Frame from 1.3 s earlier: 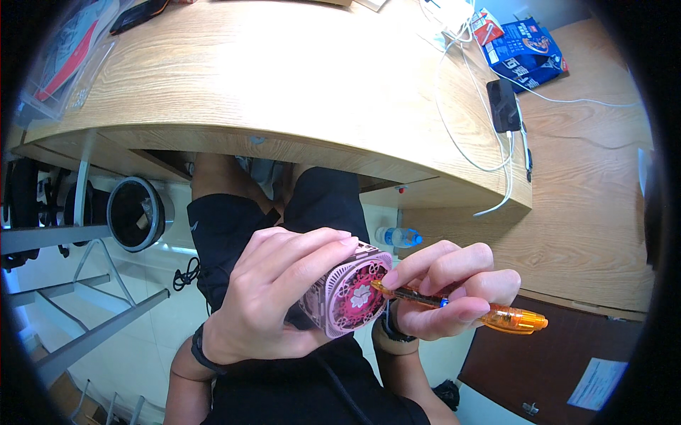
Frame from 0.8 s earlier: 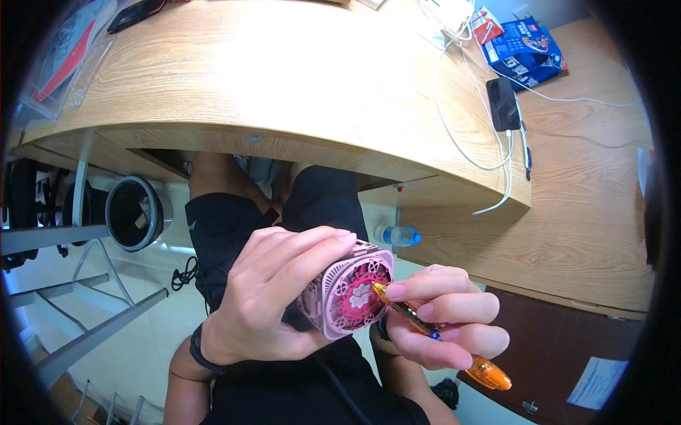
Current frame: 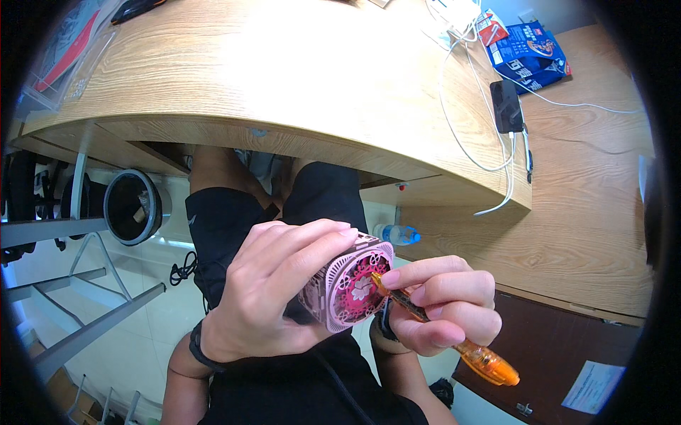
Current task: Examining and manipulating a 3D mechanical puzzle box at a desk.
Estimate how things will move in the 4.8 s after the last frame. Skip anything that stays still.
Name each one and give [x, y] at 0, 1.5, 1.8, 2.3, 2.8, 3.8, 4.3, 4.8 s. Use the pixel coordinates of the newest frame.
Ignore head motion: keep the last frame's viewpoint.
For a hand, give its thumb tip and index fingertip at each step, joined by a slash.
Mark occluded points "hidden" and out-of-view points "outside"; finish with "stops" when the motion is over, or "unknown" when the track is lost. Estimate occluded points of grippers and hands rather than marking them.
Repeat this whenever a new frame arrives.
pink mechanical puzzle box: [346, 283] [326, 114] [306, 64] [296, 61] [327, 78] [313, 63] [317, 73] [333, 94]
orange pen: [445, 330] [442, 90] [411, 47] [407, 21] [410, 13] stops
left hand: [345, 308]/[352, 233] [333, 168]/[320, 63] [320, 111]/[302, 30] [302, 89]/[288, 29] [330, 74]/[326, 53] [284, 68]/[291, 56] [346, 125]/[273, 28] [352, 185]/[316, 23]
right hand: [423, 351]/[435, 309] [441, 54]/[447, 49] [395, 34]/[416, 15] [393, 24]/[400, 13] [321, 119]/[361, 55] [331, 81]/[345, 76] [349, 96]/[340, 85] [371, 102]/[339, 93]

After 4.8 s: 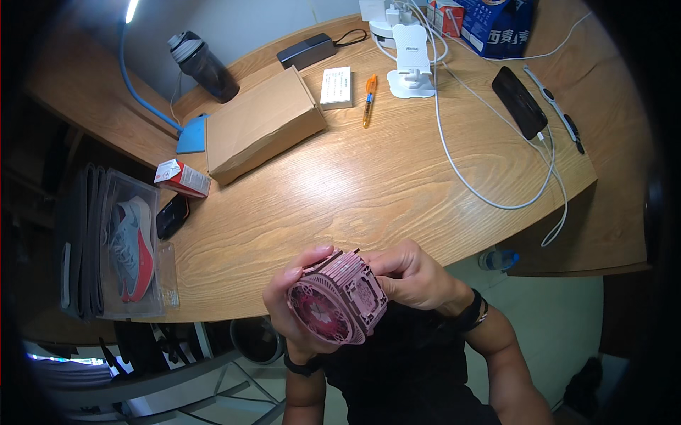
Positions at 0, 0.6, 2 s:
pink mechanical puzzle box: [337, 297] [333, 299] [380, 332]
left hand: [384, 337]/[290, 265] [381, 337]/[291, 269] [386, 354]/[372, 329]
right hand: [367, 285]/[344, 286] [372, 291]/[354, 280] [390, 312]/[372, 308]

